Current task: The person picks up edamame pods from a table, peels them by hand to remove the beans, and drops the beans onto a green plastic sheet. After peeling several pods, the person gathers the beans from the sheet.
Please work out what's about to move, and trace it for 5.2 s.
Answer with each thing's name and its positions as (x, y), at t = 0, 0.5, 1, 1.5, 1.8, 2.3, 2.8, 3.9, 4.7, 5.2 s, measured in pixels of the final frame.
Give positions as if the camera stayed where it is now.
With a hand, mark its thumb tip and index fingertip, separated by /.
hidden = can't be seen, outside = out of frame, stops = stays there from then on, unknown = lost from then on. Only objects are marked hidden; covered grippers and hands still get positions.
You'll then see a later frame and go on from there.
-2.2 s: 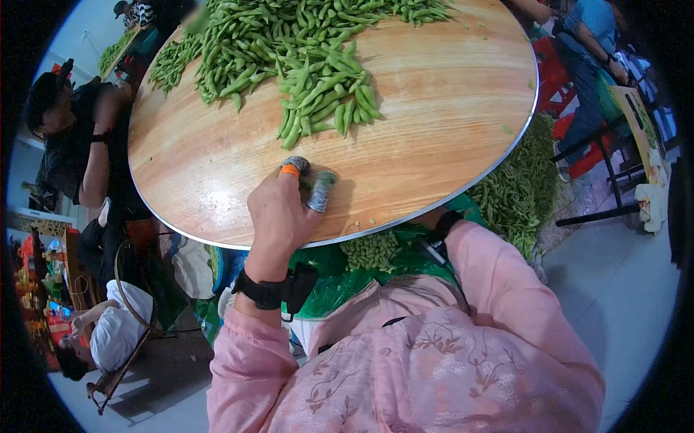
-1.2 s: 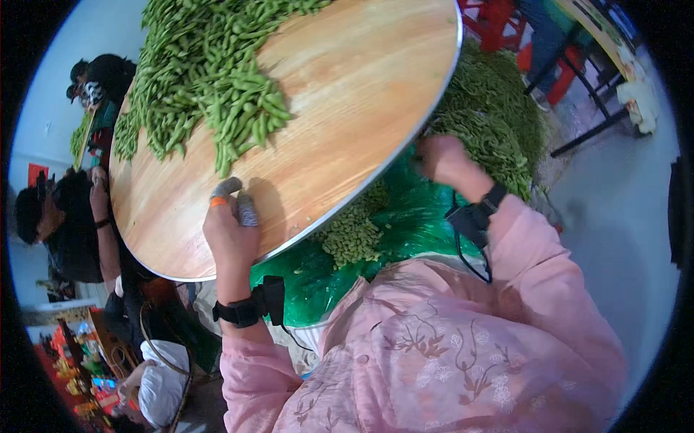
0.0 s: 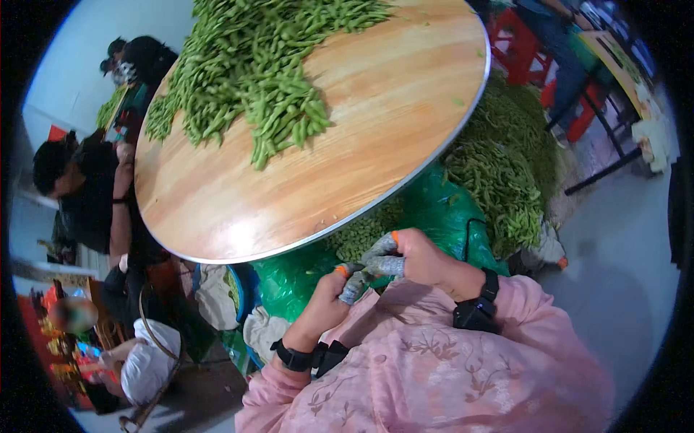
green plastic sheet: (374, 238) (374, 238) (374, 238) (374, 238) (374, 238) (374, 238) (374, 238) (354, 265) (341, 286) (339, 286)
green edamame pod: hidden (359, 263) (366, 260) (373, 258) (365, 261) (357, 278) (375, 245) hidden hidden hidden
left hand: (365, 282)/(372, 274) (366, 283)/(363, 271) (366, 281)/(358, 267) (372, 284)/(362, 274) (361, 271)/(369, 279) (350, 275)/(358, 287) (363, 262)/(366, 259) (278, 247)/(276, 237) (271, 270)/(265, 268) (270, 270)/(266, 269)
right hand: (370, 269)/(370, 269) (372, 257)/(362, 251) (370, 261)/(365, 268) (378, 262)/(374, 265) (371, 267)/(370, 265) (362, 276)/(363, 278) (387, 240)/(385, 236) (433, 196)/(433, 185) (441, 220)/(443, 211) (442, 224)/(451, 215)

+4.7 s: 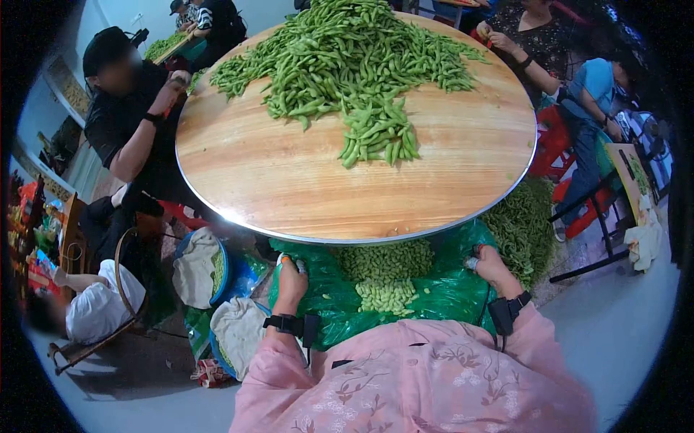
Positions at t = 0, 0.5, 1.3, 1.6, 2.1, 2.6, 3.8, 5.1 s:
green plastic sheet: (385, 290) (386, 289) (396, 285) (402, 284) (388, 282) (393, 280) (400, 287) (388, 285)
left hand: (299, 263)/(292, 259) (299, 262)/(293, 260) (309, 261)/(302, 258) (300, 260)/(295, 256) (248, 262)/(242, 255) (256, 257)/(250, 252) (295, 252)/(287, 255) (294, 281)/(285, 268)
right hand: (466, 262)/(467, 256) (467, 265)/(475, 260) (468, 269)/(478, 265) (467, 269)/(477, 266) (433, 276)/(440, 271) (438, 282)/(444, 274) (472, 272)/(472, 266) (502, 258)/(503, 250)

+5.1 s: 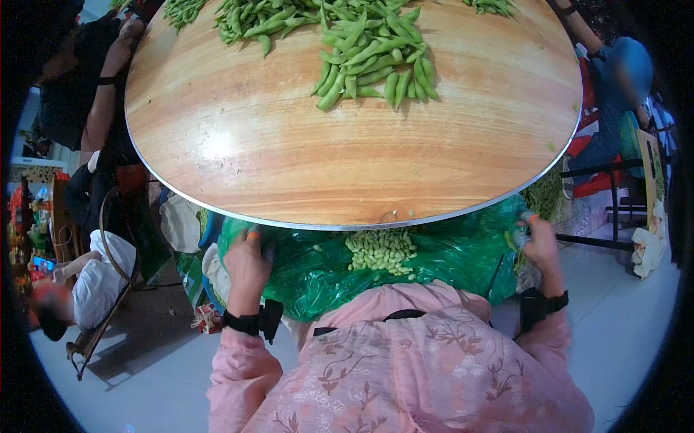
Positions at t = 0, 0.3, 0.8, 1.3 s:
green edamame pod: (332, 94) (332, 94) (332, 94) (315, 86)
left hand: (268, 248)/(257, 233) (316, 273)/(313, 254) (343, 144)/(339, 123) (299, 115)/(287, 111)
right hand: (516, 236)/(519, 225) (463, 257)/(461, 244) (482, 250)/(477, 238) (474, 244)/(468, 234)

